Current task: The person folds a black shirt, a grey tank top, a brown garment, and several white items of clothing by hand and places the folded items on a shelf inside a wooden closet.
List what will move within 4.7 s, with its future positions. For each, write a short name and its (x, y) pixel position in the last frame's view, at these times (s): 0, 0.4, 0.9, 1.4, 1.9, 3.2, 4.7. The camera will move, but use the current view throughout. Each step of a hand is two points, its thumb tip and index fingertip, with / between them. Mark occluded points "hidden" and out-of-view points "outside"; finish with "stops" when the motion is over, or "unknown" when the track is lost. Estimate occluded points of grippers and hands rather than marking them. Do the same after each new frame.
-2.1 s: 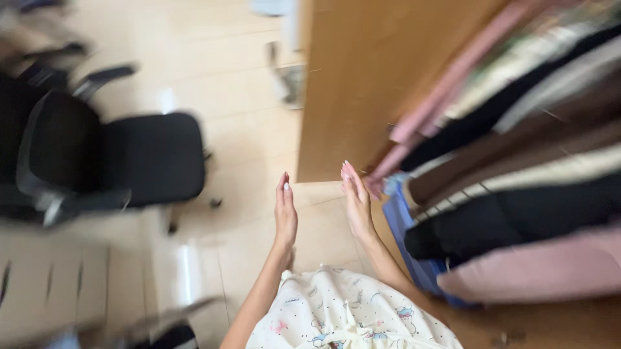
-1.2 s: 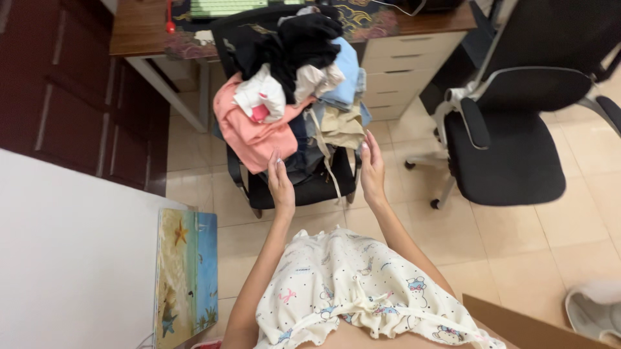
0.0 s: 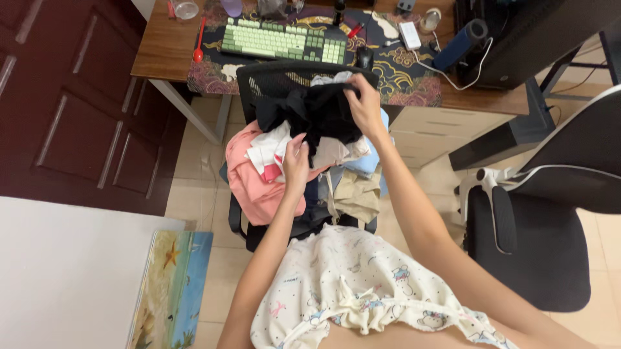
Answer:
black shirt: (325, 113) (332, 100) (338, 166) (313, 139) (325, 159) (312, 156) (309, 170)
left hand: (305, 145)/(303, 136) (312, 128)/(276, 115) (287, 115)/(291, 105) (298, 131)/(306, 104) (308, 142)/(309, 132) (239, 136)/(237, 129) (318, 142)/(317, 122)
right hand: (347, 89)/(351, 81) (367, 48)/(366, 43) (399, 186)/(382, 172) (346, 139)/(342, 144) (344, 150)/(357, 103) (394, 133)/(389, 124) (327, 141)/(331, 104)

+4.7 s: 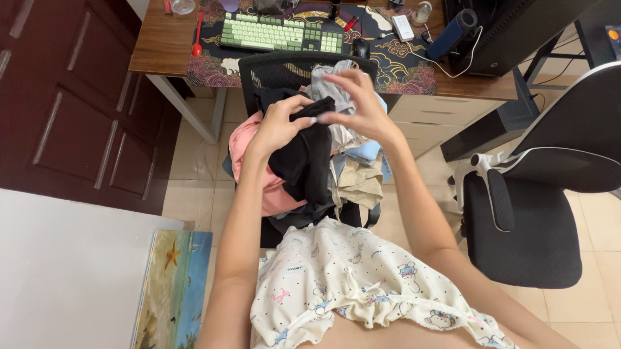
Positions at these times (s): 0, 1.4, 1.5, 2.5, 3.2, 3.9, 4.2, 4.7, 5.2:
black shirt: (306, 153) (349, 134) (351, 135) (360, 177) (375, 209) (357, 182) (360, 178) (359, 172) (356, 162)
left hand: (315, 122)/(314, 102) (322, 103)/(315, 95) (335, 115)/(318, 102) (381, 206)/(362, 198) (374, 195)/(362, 189) (338, 159)/(344, 151) (342, 156)/(351, 152) (341, 122)/(349, 123) (339, 155)/(335, 154)
right hand: (325, 117)/(328, 81) (344, 111)/(344, 102) (348, 108)/(348, 98) (360, 134)/(340, 146) (353, 177)/(341, 157) (357, 169)/(345, 159) (361, 165)/(348, 157) (373, 150)/(352, 148) (388, 146)/(364, 144)

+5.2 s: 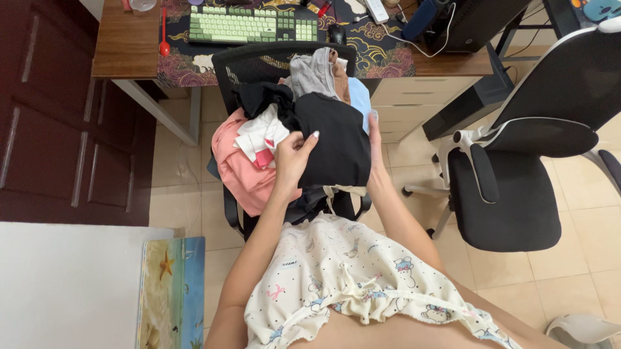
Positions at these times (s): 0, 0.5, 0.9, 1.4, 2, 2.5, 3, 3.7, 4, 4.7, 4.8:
black shirt: (333, 141) (325, 138) (314, 144) (303, 146) (310, 133) (349, 147) (414, 156) (451, 156) (453, 150) (462, 128) (460, 126)
left hand: (315, 135)/(311, 135) (310, 133)/(309, 138) (311, 142)/(296, 124) (294, 134)/(289, 135) (298, 142)/(290, 111) (346, 156)/(333, 118) (406, 150)/(394, 129) (436, 148)/(424, 134) (440, 142)/(427, 129) (449, 123)/(434, 106) (447, 119)/(432, 103)
right hand: (364, 121)/(339, 122) (348, 116)/(328, 121) (339, 127)/(320, 129) (320, 131)/(314, 130) (337, 115)/(326, 114) (392, 132)/(359, 125) (438, 147)/(420, 146) (468, 144)/(450, 145) (470, 138)/(453, 139) (475, 117)/(458, 120) (473, 113)/(456, 115)

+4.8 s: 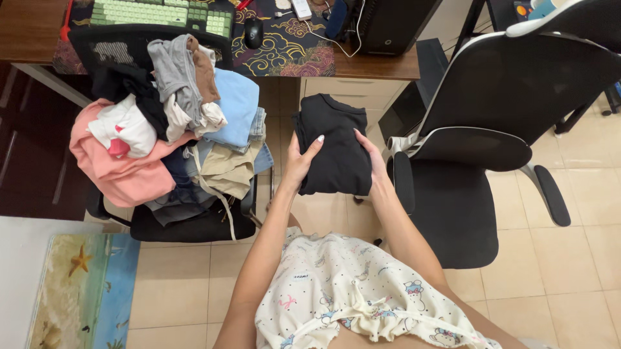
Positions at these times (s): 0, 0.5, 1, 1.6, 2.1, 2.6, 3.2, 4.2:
black shirt: (334, 145) (315, 98) (311, 59) (311, 53) (311, 52) (308, 56) (295, 45) (295, 45)
grey tank top: (175, 69) (175, 69) (175, 69) (175, 69) (175, 69) (175, 69) (176, 52) (156, 39)
left hand: (322, 138)/(314, 121) (300, 96)/(292, 77) (293, 62)/(283, 45) (294, 58)/(283, 38) (286, 32)/(279, 24) (282, 24)/(279, 20) (200, 53)/(180, 48) outside
right hand: (357, 132)/(341, 134) (336, 85)/(320, 90) (327, 45)/(315, 51) (323, 38)/(319, 42) (326, 42)/(327, 39) (324, 44)/(325, 44) (238, 23)/(237, 18) (188, 44)/(180, 13)

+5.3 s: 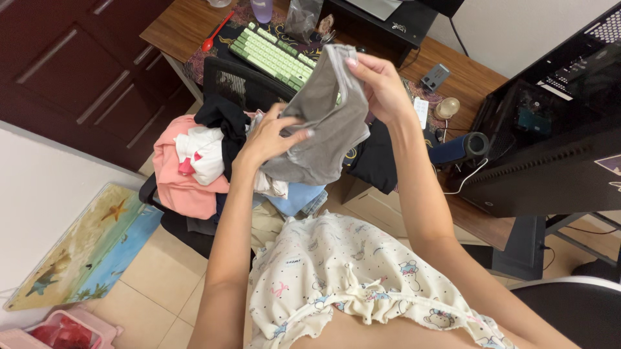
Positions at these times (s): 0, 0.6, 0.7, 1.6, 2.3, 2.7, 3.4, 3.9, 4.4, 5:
grey tank top: (325, 121) (295, 135) (296, 135) (284, 130) (306, 111) (317, 116) (310, 131) (307, 101) (317, 125) (316, 67)
left hand: (302, 133)/(296, 122) (298, 76)/(291, 92) (302, 72)/(294, 89) (231, 78)/(220, 95) (205, 88)/(194, 62) (239, 74)/(233, 60) (254, 101)/(249, 95) (251, 62)/(250, 38) (265, 100)/(265, 98) (210, 34)/(212, 33)
right hand: (353, 62)/(340, 57) (353, 104)/(350, 102) (340, 141)/(333, 139) (360, 138)/(359, 137) (432, 78)/(442, 56) (409, 58)/(409, 46) (388, 91)/(383, 97) (390, 96)/(388, 85) (392, 97)/(385, 86) (430, 51)/(431, 37)

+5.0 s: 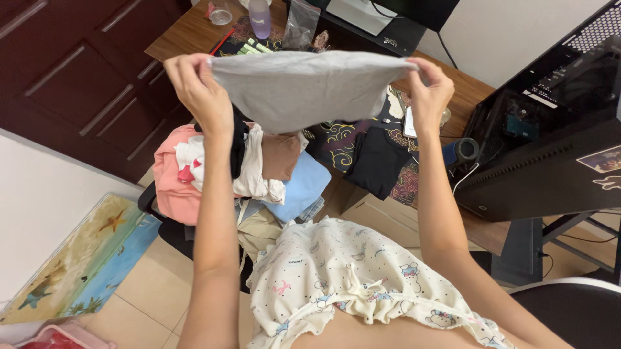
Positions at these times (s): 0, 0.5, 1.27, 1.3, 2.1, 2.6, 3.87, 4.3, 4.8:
grey tank top: (306, 87) (363, 131) (369, 121) (371, 125) (368, 171) (367, 174) (384, 154) (371, 176) (368, 174)
left hand: (204, 60)/(205, 59) (324, 62)/(324, 53) (383, 77)/(362, 71) (386, 83)/(365, 72) (335, 192)/(343, 190) (341, 185)/(341, 187) (338, 144)/(340, 126) (336, 164)/(336, 162) (336, 158)/(332, 156)
right hand: (410, 71)/(410, 58) (409, 44)/(401, 52) (390, 131)/(389, 117) (394, 131)/(392, 124) (381, 213)/(371, 200) (382, 181)/(382, 178) (431, 144)/(424, 143) (397, 198)/(407, 185) (392, 203)/(407, 200)

